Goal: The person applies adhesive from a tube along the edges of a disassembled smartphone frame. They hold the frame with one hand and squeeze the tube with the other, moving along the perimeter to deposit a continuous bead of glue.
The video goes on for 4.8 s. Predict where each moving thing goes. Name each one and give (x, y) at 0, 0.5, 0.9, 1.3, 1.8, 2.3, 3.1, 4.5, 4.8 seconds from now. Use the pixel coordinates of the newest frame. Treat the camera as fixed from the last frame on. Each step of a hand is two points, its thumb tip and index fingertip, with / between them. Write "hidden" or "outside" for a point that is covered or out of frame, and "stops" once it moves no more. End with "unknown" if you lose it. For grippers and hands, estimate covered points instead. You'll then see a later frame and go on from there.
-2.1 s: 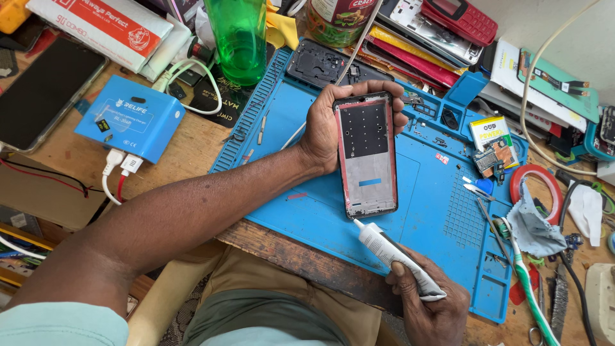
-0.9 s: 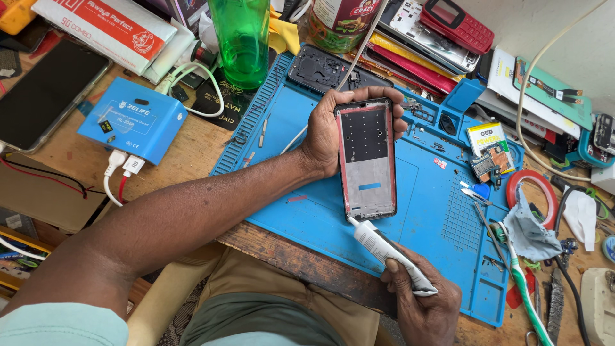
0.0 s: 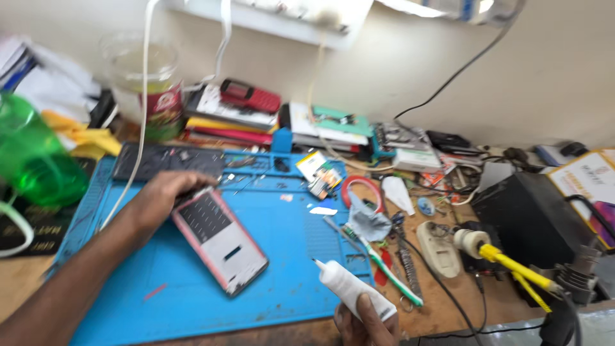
red-edged smartphone frame: (220, 240) (206, 244) (206, 244) (206, 244) (206, 244) (206, 244) (206, 244) (203, 219) (209, 221)
black and white glue tube: (356, 290) (423, 272) (404, 268) (372, 266) (306, 258) (352, 245) (303, 254) (262, 288) (257, 285)
light blue-grey wiping cloth: (367, 219) (369, 215) (381, 221) (329, 236) (219, 239) (110, 223) (78, 230) stops
left hand: (194, 177)/(216, 181) (360, 212)/(368, 203) (371, 207)/(382, 210) (325, 227)/(334, 220) (203, 208)/(208, 197) (84, 217)/(91, 211) (101, 252)/(96, 188) (130, 168)/(206, 173) (139, 170)/(212, 176)
right hand: (365, 295)/(346, 282) (438, 283)/(416, 260) (418, 273)/(395, 257) (380, 265)/(367, 250) (310, 273)/(307, 234) (339, 242)/(342, 225) (309, 254)/(299, 244) (260, 292)/(261, 272) (254, 289)/(255, 271)

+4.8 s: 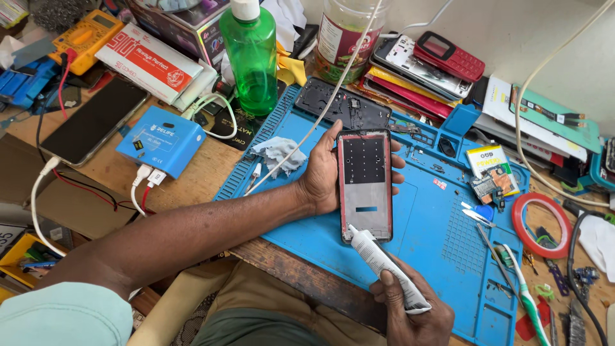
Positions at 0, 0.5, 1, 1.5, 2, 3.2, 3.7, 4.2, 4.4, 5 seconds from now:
red-edged smartphone frame: (365, 186) (364, 181) (364, 180) (375, 149) (378, 154) stops
black and white glue tube: (388, 270) (389, 275) (392, 278) (424, 255) (405, 227) (399, 227) stops
left hand: (337, 116)/(396, 146) (334, 115)/(390, 140) (334, 115)/(389, 139) (346, 80)/(408, 107) (352, 89)/(405, 111) stops
right hand: (385, 273)/(390, 255) (384, 275)/(390, 263) (389, 283)/(392, 268) (419, 257)/(424, 240) (400, 230)/(404, 214) (397, 231)/(400, 217) stops

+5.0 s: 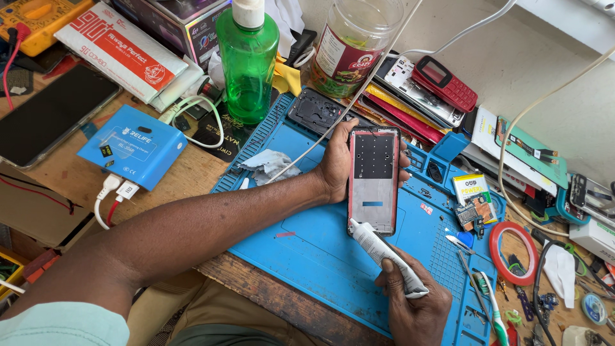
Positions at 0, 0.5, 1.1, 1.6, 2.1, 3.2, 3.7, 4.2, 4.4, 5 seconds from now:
red-edged smartphone frame: (373, 181) (374, 182) (373, 182) (374, 182) (374, 181) (374, 181) (373, 180) (367, 175) (360, 172) (365, 180)
black and white glue tube: (388, 259) (390, 262) (391, 268) (392, 270) (392, 272) (393, 275) (393, 275) (459, 290) (475, 285) (405, 264)
left hand: (356, 117)/(403, 145) (356, 117)/(403, 146) (355, 118)/(402, 147) (355, 117)/(402, 145) (354, 116)/(403, 145) (354, 117)/(402, 146) (353, 118)/(401, 145) (345, 112)/(396, 137) (339, 111)/(383, 132) (354, 114)/(397, 145)
right hand: (387, 263)/(390, 249) (387, 266)/(391, 253) (387, 271)/(391, 257) (387, 274)/(391, 261) (389, 275)/(392, 264) (389, 277)/(393, 267) (389, 276)/(392, 268) (469, 298)/(450, 275) (481, 291)/(471, 278) (401, 265)/(397, 254)

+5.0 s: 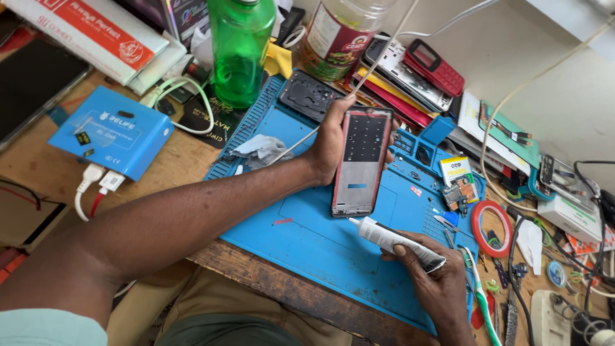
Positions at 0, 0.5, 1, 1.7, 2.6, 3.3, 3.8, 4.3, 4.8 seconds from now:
black and white glue tube: (400, 244) (387, 240) (385, 238) (388, 237) (398, 235) (411, 235) (416, 235) (404, 236) (470, 261)
left hand: (351, 94)/(394, 127) (355, 92)/(399, 130) (357, 93)/(398, 129) (356, 95)/(397, 130) (353, 95)/(397, 131) (352, 95)/(398, 131) (353, 95)/(396, 131) (364, 98)/(400, 133) (356, 105)/(389, 134)
right hand: (396, 245)/(392, 235) (384, 242)/(381, 228) (383, 241)/(380, 229) (386, 238)/(381, 227) (397, 237)/(394, 227) (408, 239)/(405, 227) (415, 240)/(412, 228) (427, 257)/(404, 223) (457, 261)/(460, 243)

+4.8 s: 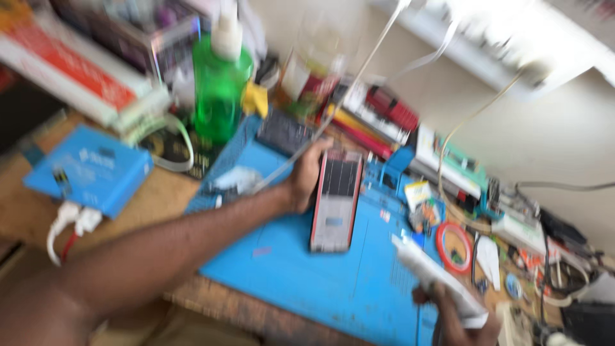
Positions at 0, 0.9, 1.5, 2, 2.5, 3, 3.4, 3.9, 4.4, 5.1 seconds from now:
red-edged smartphone frame: (336, 201) (344, 224) (344, 222) (344, 226) (330, 243) stops
black and white glue tube: (438, 280) (424, 220) (388, 211) (409, 208) (433, 214) (382, 267) (370, 265) (328, 282) (405, 286) (246, 270)
light blue-grey wiping cloth: (236, 181) (236, 181) (236, 181) (236, 181) (236, 181) (236, 181) (263, 182) (279, 245) (254, 168) (244, 170)
left hand: (330, 140)/(360, 165) (329, 158)/(366, 178) (324, 161)/(361, 174) (334, 164)/(363, 172) (355, 158)/(335, 181) (300, 246)/(304, 236) (249, 182)/(261, 174) (282, 234)/(280, 239) (231, 182)/(258, 163) (249, 253)/(268, 242)
right hand: (426, 280)/(428, 263) (426, 221)/(416, 212) (388, 211)/(382, 202) (411, 208)/(402, 199) (435, 215)/(426, 204) (384, 279)/(372, 255) (380, 271)/(360, 248) (327, 291)/(327, 269) (425, 303)/(399, 274) (362, 273)/(368, 246)

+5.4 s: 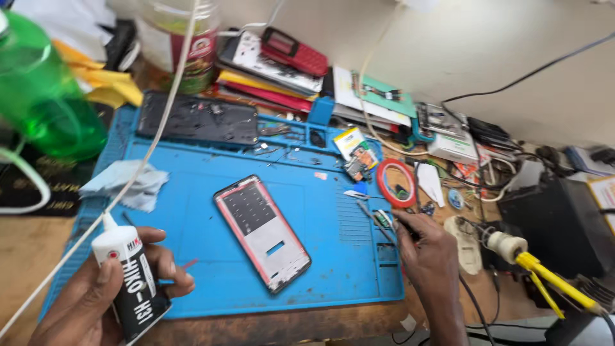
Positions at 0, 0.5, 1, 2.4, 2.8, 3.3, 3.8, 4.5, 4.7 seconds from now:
black and white glue tube: (130, 281) (194, 280) (152, 296) (346, 191) (312, 185) (310, 192) stops
left hand: (113, 251)/(159, 234) (153, 283)/(185, 246) (127, 307)/(169, 262) (234, 294)/(222, 234) (227, 284)/(211, 231) stops
right hand: (397, 227)/(396, 213) (292, 275)/(286, 255) (274, 207)/(265, 195) (345, 200)/(349, 182) (317, 185)/(316, 183) (314, 193)/(315, 192) stops

